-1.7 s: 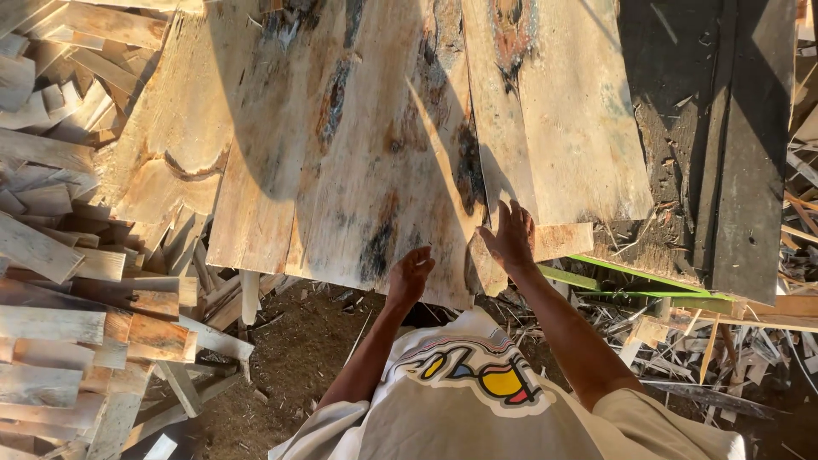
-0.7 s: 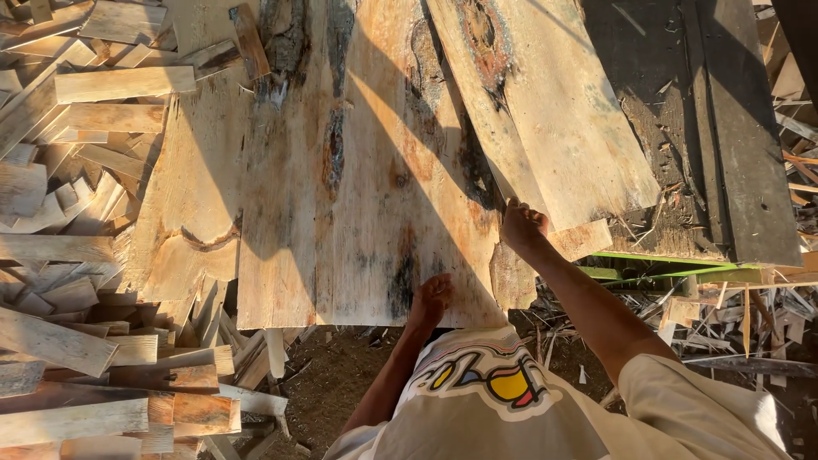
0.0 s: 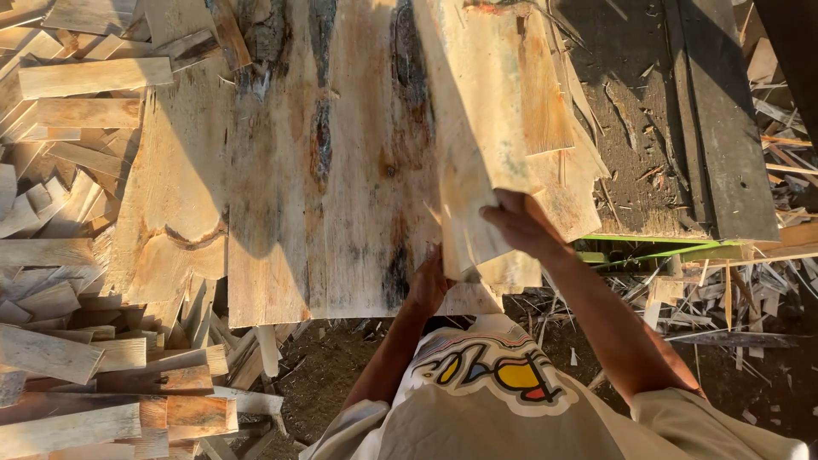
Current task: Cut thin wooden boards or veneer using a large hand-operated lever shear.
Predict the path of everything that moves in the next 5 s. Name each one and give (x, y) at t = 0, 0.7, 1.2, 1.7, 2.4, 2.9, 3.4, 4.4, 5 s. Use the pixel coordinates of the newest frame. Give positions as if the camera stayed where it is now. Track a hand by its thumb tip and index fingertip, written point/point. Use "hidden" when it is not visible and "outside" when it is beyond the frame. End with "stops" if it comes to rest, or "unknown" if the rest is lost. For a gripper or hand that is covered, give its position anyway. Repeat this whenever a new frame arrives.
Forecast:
bunch of thin wood veneer sheets: (483, 115) (463, 146) (477, 112) (627, 115) (634, 99) (578, 111) (647, 114) (687, 161) (689, 147)
left hand: (430, 243)/(454, 239) (393, 253)/(423, 246) (435, 207)/(421, 181) (601, 212)/(583, 206) (549, 208)/(533, 185) (498, 247)/(482, 232) (563, 264)/(550, 249) (628, 309)/(619, 296) (622, 288)/(615, 270)
right hand: (482, 213)/(502, 218) (516, 248)/(540, 231) (536, 227)/(539, 223) (655, 254)/(646, 243) (644, 256)/(632, 250) (613, 253)/(607, 253) (674, 277)/(661, 268) (709, 319)/(691, 319) (722, 296)/(706, 289)

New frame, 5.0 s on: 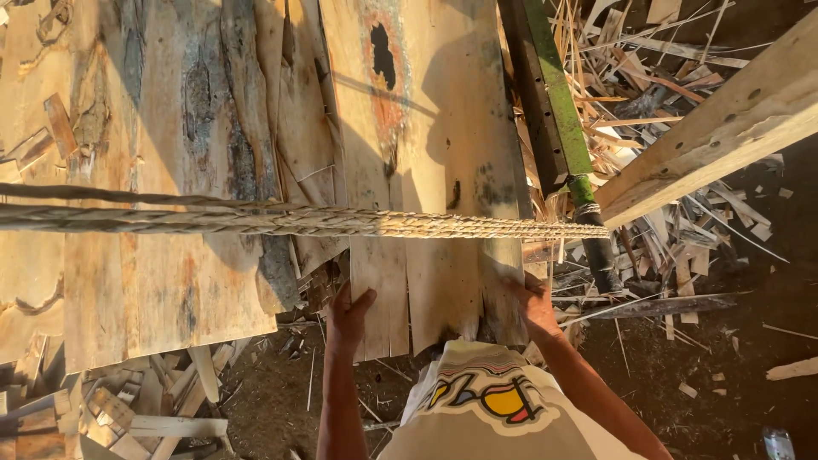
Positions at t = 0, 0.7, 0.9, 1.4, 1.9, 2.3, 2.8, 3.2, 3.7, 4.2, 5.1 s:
bunch of thin wood veneer sheets: (428, 147) (423, 154) (417, 160) (416, 162) (424, 158) (419, 161) (428, 166) (428, 150) (426, 140) (419, 163) (427, 171)
left hand: (373, 291)/(373, 274) (377, 298)/(376, 284) (371, 300)/(367, 284) (378, 306)/(378, 296) (386, 294)/(372, 271) (373, 293)/(372, 297) (411, 290)/(410, 273) (452, 298)/(437, 267) (461, 296)/(419, 260) (381, 300)/(369, 287) (388, 299)/(388, 296)
right hand: (507, 281)/(501, 276) (510, 279)/(508, 271) (513, 275)/(515, 267) (511, 274)/(511, 269) (510, 275)/(514, 267) (515, 277)/(517, 269) (472, 269)/(484, 239) (433, 246)/(432, 245) (442, 240)/(436, 238) (495, 249)/(505, 226) (526, 278)/(527, 264)

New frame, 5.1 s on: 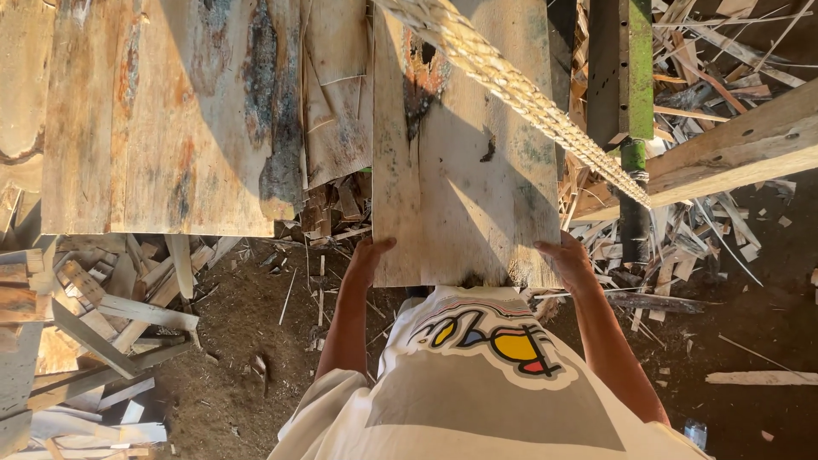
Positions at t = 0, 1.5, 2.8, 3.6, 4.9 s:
bunch of thin wood veneer sheets: (463, 115) (479, 75) (508, 75) (493, 140) (527, 97)
green shear lever with black handle: (636, 83) (636, 83) (636, 83) (636, 83) (690, 38)
left hand: (393, 240)/(391, 238) (396, 240)/(395, 240) (444, 211)/(461, 197) (418, 210)/(395, 200) (467, 218)/(463, 189)
right hand: (536, 246)/(539, 233) (533, 247)/(535, 233) (422, 221)/(429, 204) (566, 247)/(592, 233) (651, 210)/(652, 202)

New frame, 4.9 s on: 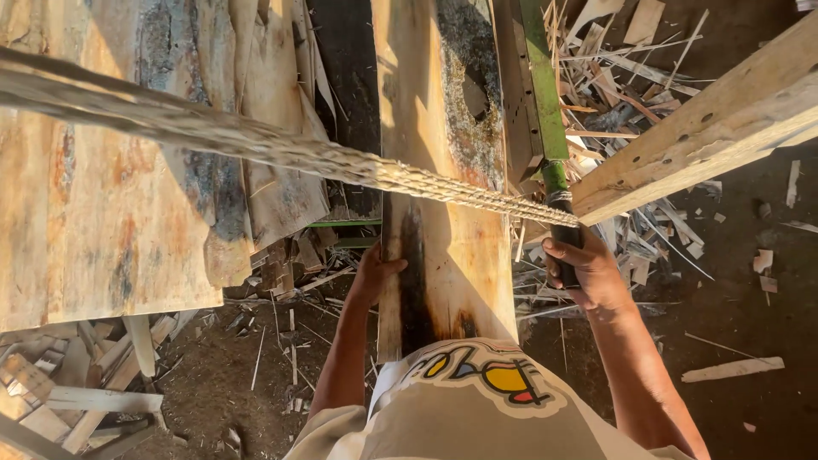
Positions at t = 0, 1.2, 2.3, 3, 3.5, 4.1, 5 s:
bunch of thin wood veneer sheets: (444, 147) (436, 157) (448, 119) (451, 119) (433, 155) (434, 173) (421, 165)
green shear lever with black handle: (543, 96) (481, 69) (478, 84) (490, 113) (497, 122) (466, 136) (466, 136)
left hand: (405, 262)/(400, 235) (409, 270)/(405, 256) (432, 191)/(426, 172) (438, 165)/(422, 148) (406, 196)/(409, 189) (410, 240)/(410, 234) (362, 296)/(367, 298)
right hand: (548, 242)/(552, 233) (521, 236)/(527, 221) (502, 249)/(523, 227) (497, 269)/(509, 256) (530, 243)/(534, 242) (446, 267)/(457, 246) (410, 264)/(416, 240)

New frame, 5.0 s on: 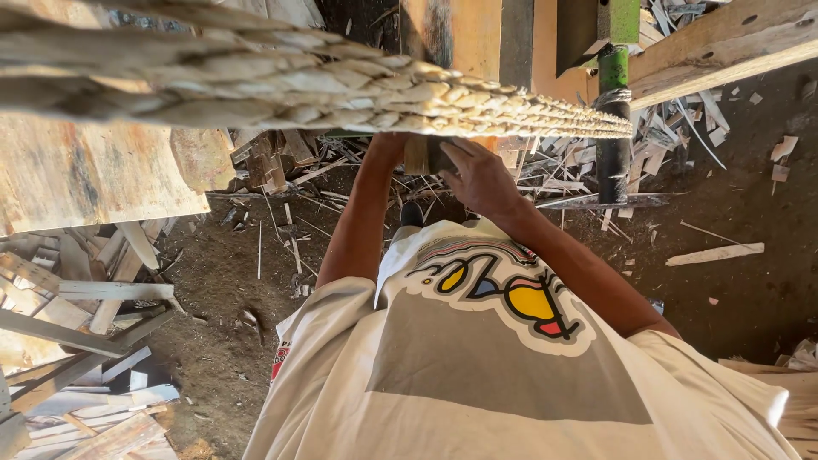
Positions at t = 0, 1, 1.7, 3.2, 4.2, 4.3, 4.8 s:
bunch of thin wood veneer sheets: (450, 45) outside (380, 33) (29, 127) outside outside outside
green shear lever with black handle: (619, 26) (619, 26) (619, 26) (619, 26) (619, 26) (619, 26) outside
left hand: (374, 210)/(379, 212) (389, 216)/(393, 180) (385, 197)/(391, 194) (274, 192)/(206, 166) (429, 103)/(420, 88) (438, 106)/(428, 90) (465, 93)/(454, 72)
right hand: (437, 176)/(443, 146) (411, 155)/(403, 144) (374, 182)/(375, 184) outside/(32, 90) (558, 168)/(554, 176) (615, 157)/(597, 156) (622, 144)/(628, 105)

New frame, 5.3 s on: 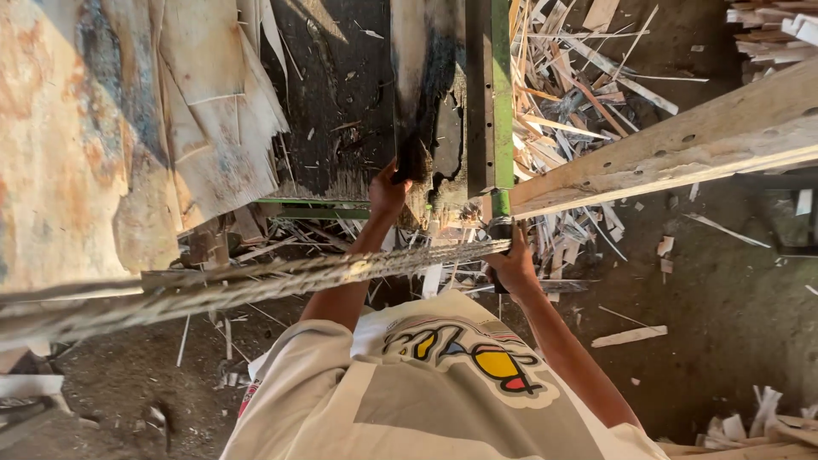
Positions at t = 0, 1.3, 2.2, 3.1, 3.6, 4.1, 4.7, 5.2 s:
bunch of thin wood veneer sheets: (428, 83) (432, 122) (431, 144) (284, 159) (229, 151) (283, 134) (282, 125) (255, 118)
green shear lever with black handle: (500, 109) (523, 123) (523, 123) (519, 132) (522, 121) (504, 126) (503, 135) (511, 111)
left hand: (409, 180)/(398, 154) (390, 214)/(408, 201) (421, 115)/(416, 108) (260, 172)/(265, 161) (254, 158)/(257, 148) (355, 147)/(352, 151) (346, 144)/(345, 147) (332, 150)/(325, 153)
right hand: (485, 254)/(501, 224) (528, 241)/(496, 244) (472, 310)/(474, 306) (513, 254)/(515, 218) (511, 247)/(521, 219) (495, 253)/(510, 227) (490, 259)/(509, 236) (522, 249)/(512, 222)

